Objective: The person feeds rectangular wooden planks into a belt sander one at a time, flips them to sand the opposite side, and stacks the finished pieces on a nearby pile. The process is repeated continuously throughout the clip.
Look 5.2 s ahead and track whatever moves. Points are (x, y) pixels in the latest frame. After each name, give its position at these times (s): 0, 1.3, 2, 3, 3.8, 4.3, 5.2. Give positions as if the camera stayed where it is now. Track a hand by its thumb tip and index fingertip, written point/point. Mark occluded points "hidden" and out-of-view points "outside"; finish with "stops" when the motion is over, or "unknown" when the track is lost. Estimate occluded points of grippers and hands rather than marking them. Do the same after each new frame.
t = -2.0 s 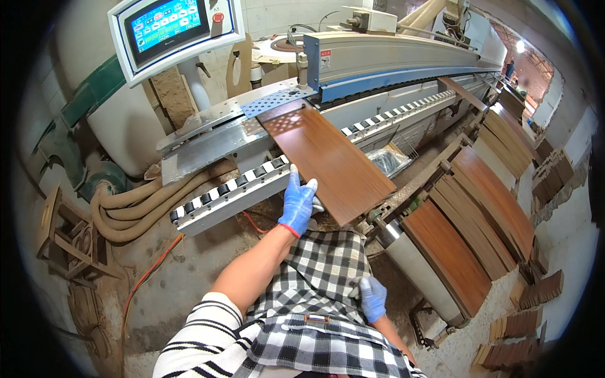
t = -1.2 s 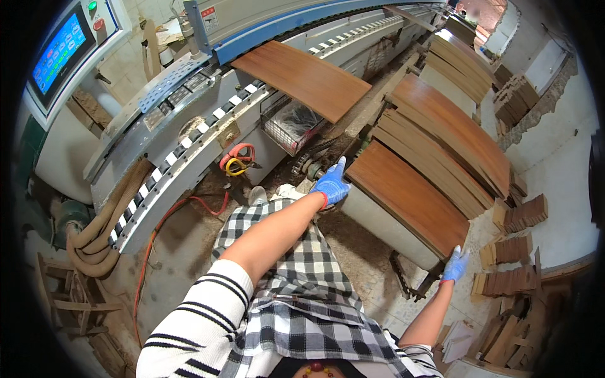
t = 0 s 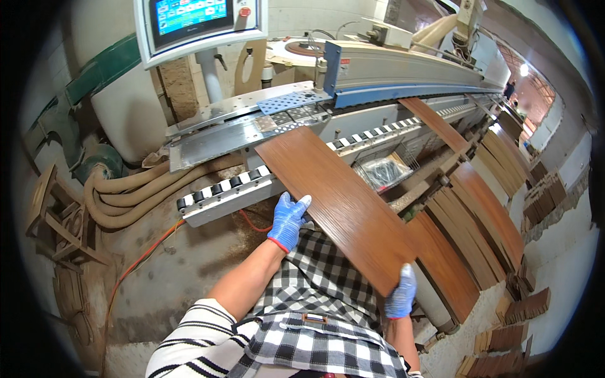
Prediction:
brown wooden plank: (338, 203) (288, 178) (365, 159) (437, 134) stops
brown wooden plank: (446, 265) (446, 265) (446, 265) (436, 266) (352, 211) (264, 184) (302, 175)
left hand: (309, 197)/(302, 191) (266, 209)/(251, 189) (337, 177)/(317, 160) (393, 250)/(388, 234) (320, 203)/(313, 194) (263, 220)/(250, 202) (276, 209)/(261, 187)
right hand: (408, 267)/(399, 262) (342, 284)/(341, 282) (361, 280)/(353, 282) (461, 320)/(461, 323) (422, 277)/(414, 270) (320, 248)/(308, 255) (342, 285)/(340, 282)

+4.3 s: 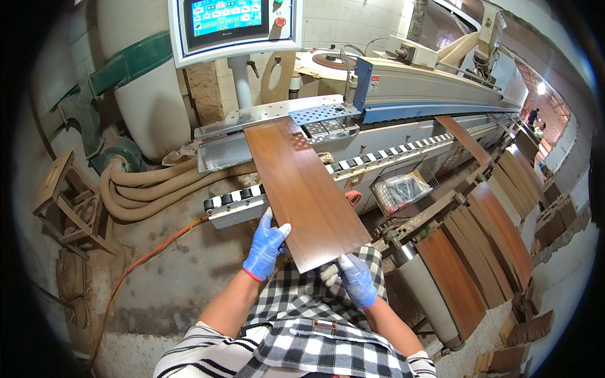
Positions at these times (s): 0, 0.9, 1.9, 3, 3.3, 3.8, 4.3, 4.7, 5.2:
brown wooden plank: (302, 192) (341, 186) (434, 171) (468, 143) stops
brown wooden plank: (454, 281) (454, 281) (454, 281) (437, 294) (396, 235) (312, 197) (306, 190) (331, 186) (385, 173)
left hand: (289, 227)/(276, 209) (303, 217)/(288, 195) (391, 178)/(374, 165) (395, 260)/(389, 256) (352, 214)/(347, 206) (297, 220)/(293, 206) (284, 222)/(268, 200) (302, 215)/(284, 194) (355, 195)/(336, 176)
right hand: (343, 257)/(330, 263) (357, 294)/(355, 292) (469, 323)/(466, 319) (454, 354)/(450, 351) (446, 301)/(440, 295) (357, 265)/(345, 271) (366, 283)/(364, 287) (364, 293)/(362, 292) (374, 291)/(368, 292)

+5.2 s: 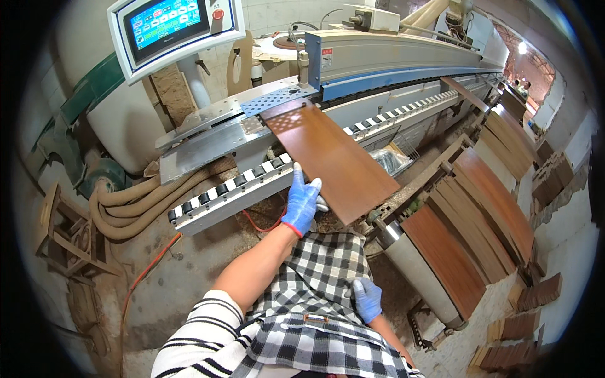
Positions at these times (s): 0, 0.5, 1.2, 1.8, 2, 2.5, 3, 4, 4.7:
brown wooden plank: (333, 159) (382, 143) (432, 118) (432, 118) (432, 118) (432, 118) (432, 118) (432, 118) hidden
brown wooden plank: (445, 257) (445, 257) (437, 264) (396, 253) (346, 218) (247, 199) (236, 194) (338, 160) (449, 124)
left hand: (319, 182)/(298, 163) (360, 158)/(346, 147) (393, 248)/(388, 235) (340, 220)/(332, 210) (306, 203)/(304, 196) (251, 220)/(249, 204) (242, 221)/(227, 200) (316, 179)/(294, 162) (395, 215)/(391, 204)
right hand: (357, 281)/(352, 281) (464, 298)/(460, 295) (467, 321)/(468, 322) (452, 305)/(449, 300) (430, 268)/(424, 265) (327, 249)/(317, 255) (360, 253)/(369, 246) (429, 287)/(429, 282) (473, 309)/(478, 309)

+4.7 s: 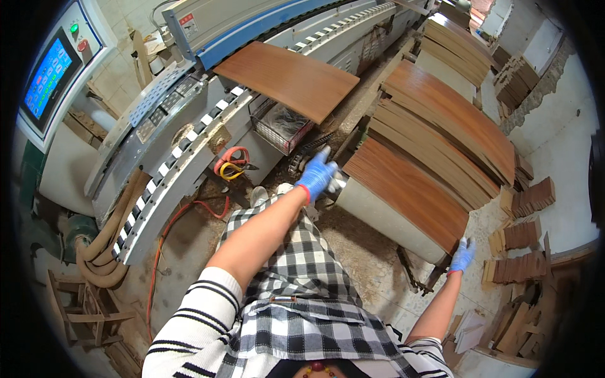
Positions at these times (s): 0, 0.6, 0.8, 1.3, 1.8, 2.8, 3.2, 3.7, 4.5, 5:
brown wooden plank: (408, 194) (404, 196) (403, 195) (392, 222) (279, 194) (130, 217) (171, 171) (252, 110) outside outside
left hand: (332, 162)/(326, 149) (345, 188)/(338, 173) (341, 177)/(336, 154) (336, 191)/(328, 186) (233, 181)/(228, 172) (163, 225)/(149, 209) (190, 184)/(172, 170) (236, 123)/(218, 116) (364, 119)/(362, 124) (374, 119)/(380, 122)
right hand: (463, 238)/(469, 236) (460, 244)/(461, 242) (458, 242)/(461, 241) (450, 267)/(449, 265) (408, 226)/(402, 221) (264, 244)/(258, 245) (342, 229)/(332, 227) (428, 233)/(421, 230) (482, 210)/(477, 204) (487, 205)/(483, 201)

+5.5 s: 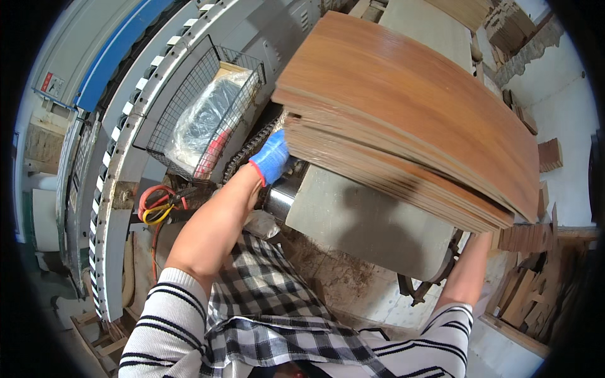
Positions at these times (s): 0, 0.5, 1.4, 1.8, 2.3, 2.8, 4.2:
stack of wooden planks: (402, 128) (399, 164) (389, 253) stops
brown wooden plank: (411, 99) (409, 139) (420, 145) (306, 205) (140, 216) (127, 208) outside
brown wooden plank: hidden hidden hidden (441, 190) (441, 190) (441, 190) (437, 148)
left hand: (301, 132)/(304, 129) (284, 154)/(293, 146) (277, 158)/(264, 129) (135, 244)/(131, 213) (128, 285)/(118, 263) (119, 272)/(105, 252) (96, 234)/(100, 231)
right hand: (492, 203)/(486, 195) (486, 235)/(480, 226) (520, 270)/(518, 247) (429, 318)/(426, 288) (184, 313)/(179, 288) (182, 306)/(183, 295) (497, 273)/(500, 261)

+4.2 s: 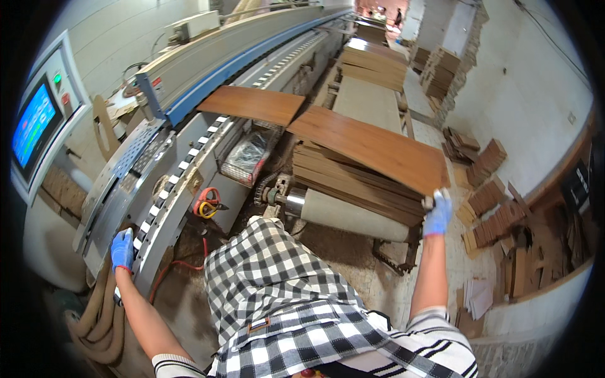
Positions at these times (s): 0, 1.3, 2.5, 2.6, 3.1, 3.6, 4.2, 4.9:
brown wooden plank: (373, 146) (137, 227) (159, 185) (162, 181) (201, 141) (238, 92) stops
brown wooden plank: hidden (362, 147) (362, 147) (362, 147) (362, 147) (373, 145) (365, 162) (194, 206)
left hand: (129, 230)/(129, 232) (151, 248)/(153, 250) (149, 246)/(150, 247) (149, 246)/(151, 246) (144, 242)/(147, 246) (137, 238)/(143, 245) (139, 240)/(144, 244) (148, 243)/(151, 244)
right hand: (439, 193)/(440, 190) (210, 259)/(205, 257) (233, 203)/(232, 201) (237, 196)/(235, 194) (282, 157)/(276, 162) (446, 178)/(449, 177) (410, 212)/(403, 206) (282, 241)/(271, 230)

